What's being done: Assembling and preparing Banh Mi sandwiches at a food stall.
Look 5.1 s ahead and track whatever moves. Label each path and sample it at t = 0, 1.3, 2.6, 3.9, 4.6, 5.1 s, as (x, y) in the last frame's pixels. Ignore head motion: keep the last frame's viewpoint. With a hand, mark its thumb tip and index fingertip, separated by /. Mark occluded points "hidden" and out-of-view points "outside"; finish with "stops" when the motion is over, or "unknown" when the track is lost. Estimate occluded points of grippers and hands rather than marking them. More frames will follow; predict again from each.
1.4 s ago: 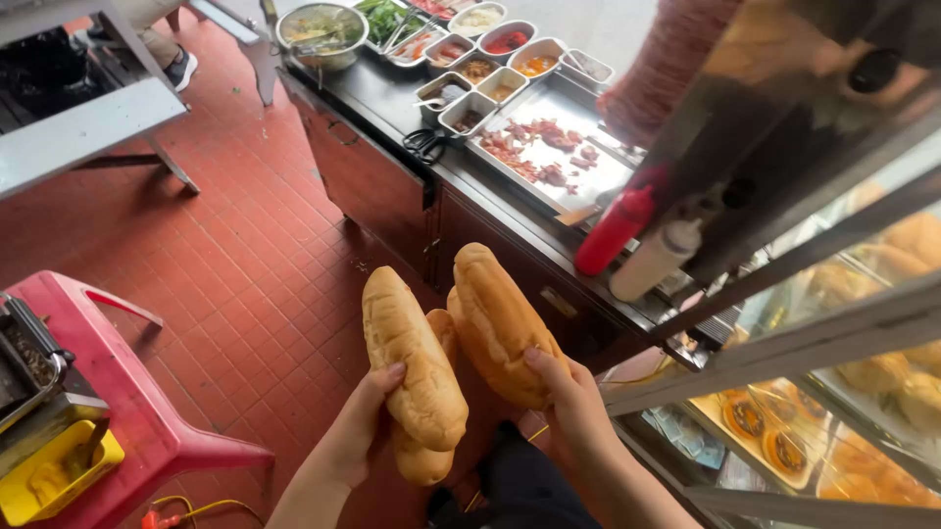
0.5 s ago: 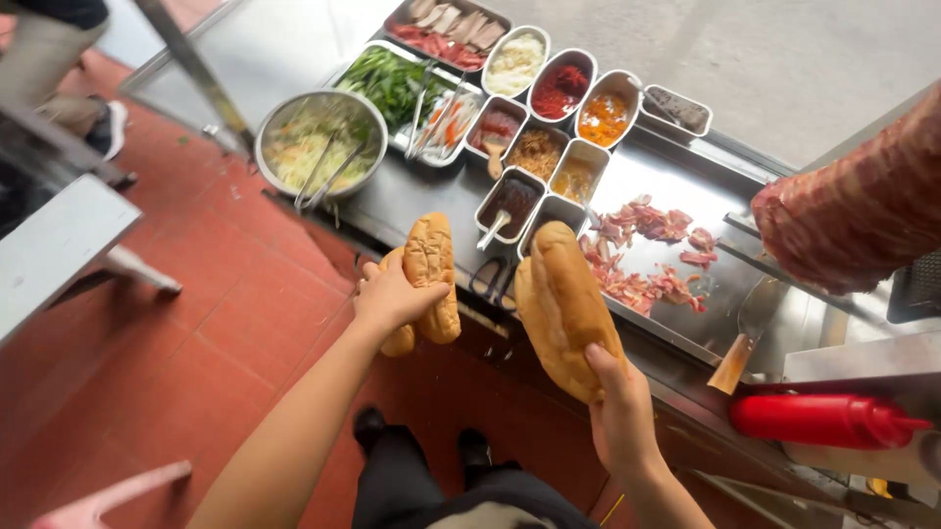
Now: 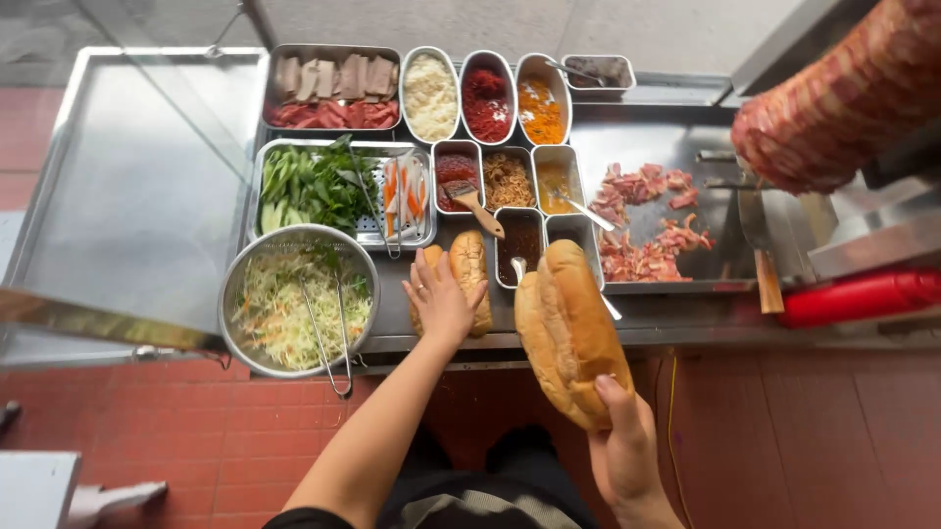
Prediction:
smooth golden baguette: (584, 329) (425, 316) (392, 246) (475, 331) (445, 421) (423, 407)
pale golden baguette: (541, 341) (406, 247) stops
black-handled scissors: (541, 319) (541, 319) (397, 512) (488, 522) outside outside
left hand: (480, 281)/(440, 254) (440, 307)/(415, 290) (349, 207)/(403, 213) (422, 320)/(483, 301) (405, 353)/(472, 352) (419, 345)/(436, 357)
right hand: (609, 378)/(584, 353) (455, 416)/(448, 388) outside outside outside outside

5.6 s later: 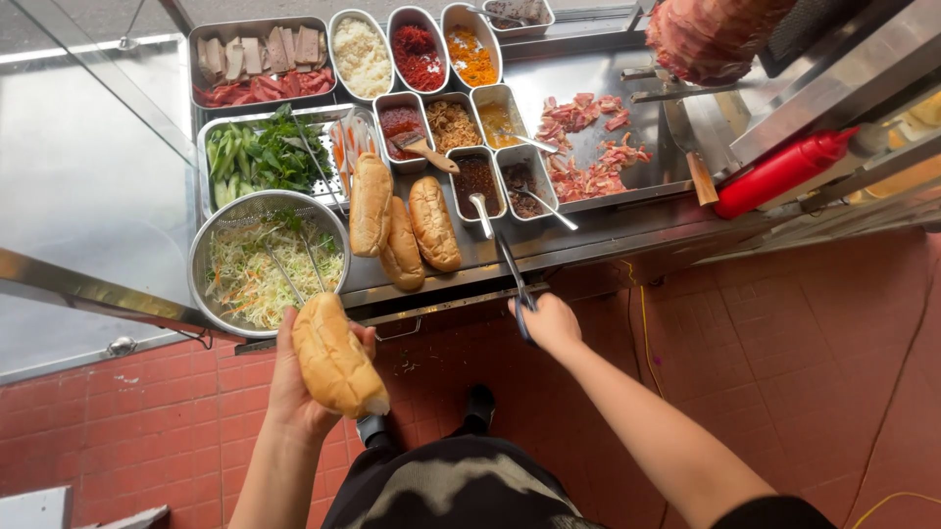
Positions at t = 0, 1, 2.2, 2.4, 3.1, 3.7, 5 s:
smooth golden baguette: (338, 356) (482, 305) (512, 318) (510, 270) (315, 336) (187, 387) (219, 360)
black-handled scissors: (520, 294) (507, 242) stops
metal tongs: (301, 267) (301, 267) (301, 267) (301, 267) (301, 267) (310, 268) (287, 290)
left hand: (286, 306)/(333, 310) (491, 320)/(451, 254) (490, 286)/(503, 267) (489, 252)/(486, 216) (295, 368)/(309, 329) (167, 411)/(172, 374) (204, 377)/(222, 357)
right hand: (510, 304)/(536, 320) (515, 346)/(514, 282) (548, 293)/(565, 257) (520, 328)/(526, 273) (380, 312)/(369, 294) (326, 298)/(333, 258) (277, 313)/(302, 290)

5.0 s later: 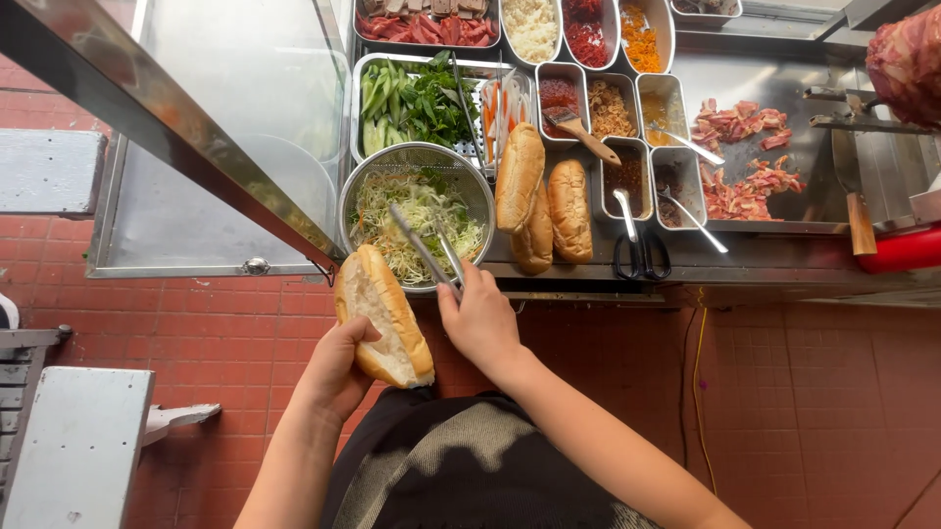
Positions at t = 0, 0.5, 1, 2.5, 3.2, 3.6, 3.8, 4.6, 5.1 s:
smooth golden baguette: (382, 316) (392, 310) (397, 314) (395, 228) (424, 223) (398, 209) (396, 207) (423, 215) (434, 224)
metal tongs: (431, 253) (448, 252) (430, 257) (475, 230) (466, 273) (467, 275) (478, 285) (501, 242) (479, 253)
left hand: (373, 332)/(380, 312) (382, 325)/(390, 310) (388, 328)/(398, 312) (398, 232)/(369, 195) (413, 244)/(398, 196) (381, 225)/(390, 196) (379, 222)/(388, 192) (370, 210)/(408, 184) (389, 223)/(441, 200)
right hand: (445, 282)/(464, 262) (475, 290)/(480, 252) (452, 288)/(465, 261) (523, 291)/(515, 261) (485, 300)/(496, 265) (503, 319)/(508, 285) (512, 330)/(514, 294) (518, 302)/(537, 261) (511, 308)/(522, 268)

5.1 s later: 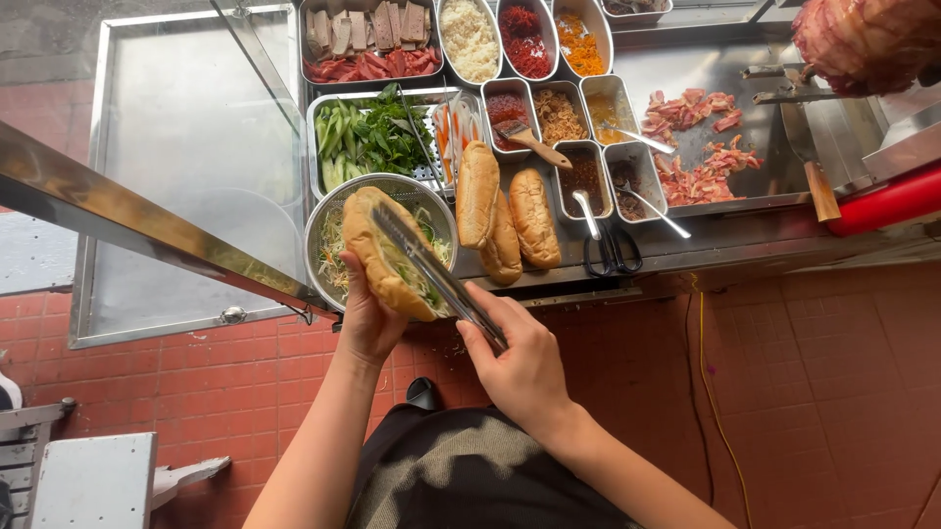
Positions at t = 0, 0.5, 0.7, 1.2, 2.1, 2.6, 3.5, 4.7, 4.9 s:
crackled golden baguette: (534, 217) (534, 217) (534, 217) (534, 217) (547, 195) (534, 271) (481, 327) (462, 268) (427, 235)
smooth golden baguette: (388, 253) (388, 256) (365, 256) (392, 269) (663, 340) (587, 283) (541, 205) stops
black-handled scissors: (610, 245) (610, 245) (610, 245) (610, 245) (610, 245) (610, 245) (612, 239) (591, 353) (555, 385)
metal tongs: (437, 275) (431, 286) (440, 263) (425, 258) (439, 261) stops
left hand: (340, 258)/(394, 229) (355, 254)/(398, 237) (326, 246)/(357, 225) (370, 250)/(399, 238) (571, 236)/(530, 180) (541, 274)/(539, 257) (465, 307)/(502, 303) (439, 239)/(497, 227) (391, 213)/(434, 196)
right hand: (461, 325)/(467, 285) (450, 325)/(454, 287) (457, 316)/(466, 279) (439, 273)/(440, 258) (664, 374)/(681, 353) (592, 316)/(606, 294) (604, 265)/(623, 247) (608, 402)/(594, 390) (571, 428)/(555, 418)

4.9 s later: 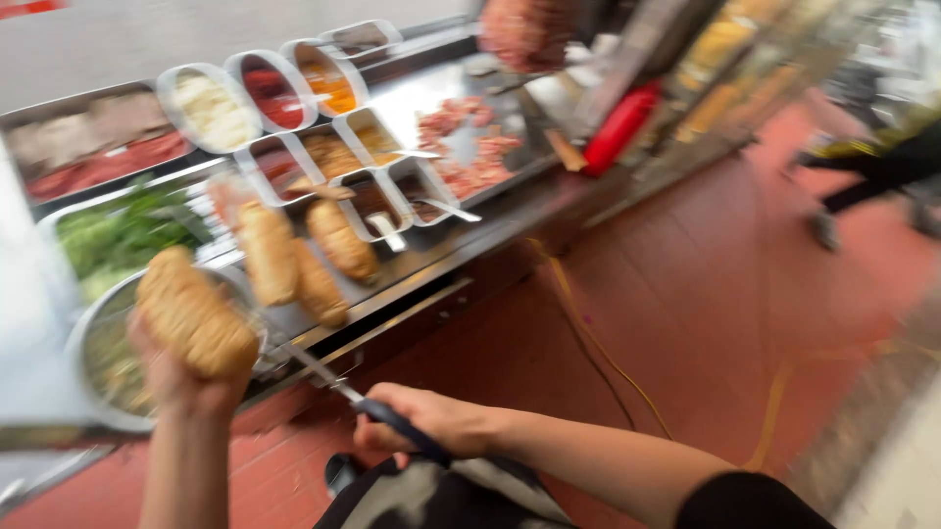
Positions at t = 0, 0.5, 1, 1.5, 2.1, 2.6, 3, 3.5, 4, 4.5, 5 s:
crackled golden baguette: (196, 313) (145, 299) (190, 321) (207, 333) (201, 377) (213, 395) (282, 353) (344, 281) (291, 243) (275, 206) (348, 182)
black-handled scissors: (357, 400) (325, 430) (304, 402) (297, 372) (353, 373) (373, 308) (372, 280) stops
left hand: (131, 307)/(182, 272) (69, 300)/(126, 266) (127, 319)/(178, 284) (128, 319)/(192, 286) (121, 362)/(177, 338) (153, 395)/(203, 359) (256, 347)/(268, 335) (345, 289)/(314, 268) (324, 266)/(288, 238) (323, 241)/(242, 207) (330, 212)/(307, 173)
right hand: (365, 433)/(364, 430) (337, 457)/(343, 465) (295, 417)/(320, 431) (293, 388)/(319, 408) (353, 386)/(375, 398) (374, 329)/(401, 332) (350, 321)/(340, 305) (371, 312)/(343, 247) (329, 289)/(304, 209) (330, 240)/(300, 184) (364, 169)/(347, 185)

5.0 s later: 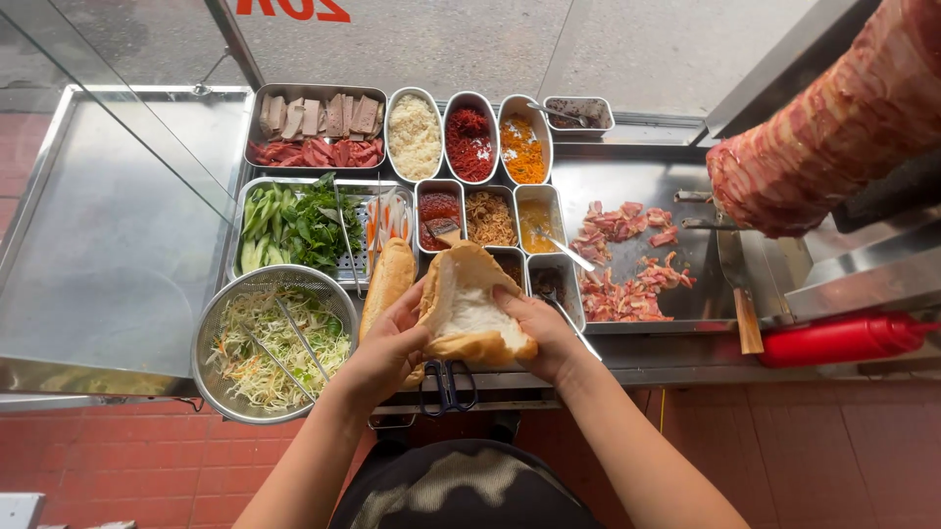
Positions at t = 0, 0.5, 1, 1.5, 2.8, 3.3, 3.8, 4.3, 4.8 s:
crackled golden baguette: (473, 309) (503, 288) (499, 324) (464, 283) (473, 339) (469, 312) (466, 293) (445, 263) (457, 243)
metal spoon: (568, 251) (568, 251) (568, 251) (568, 251) (564, 216) (561, 250) (559, 243) (495, 303) (494, 244)
left hand: (441, 332)/(443, 270) (492, 319)/(471, 263) (469, 290)/(459, 257) (437, 271)/(413, 242) (469, 348)/(439, 314) (462, 314)/(442, 284) (456, 286)/(430, 264) (429, 258)/(393, 233) (452, 269)/(404, 218)
right hand: (499, 288)/(476, 292) (517, 287)/(535, 242) (513, 267)/(507, 258) (478, 330)/(475, 274) (580, 203)/(571, 205) (575, 249)/(566, 247) (636, 245)/(608, 247) (543, 340)/(529, 317) (564, 247)/(538, 249)

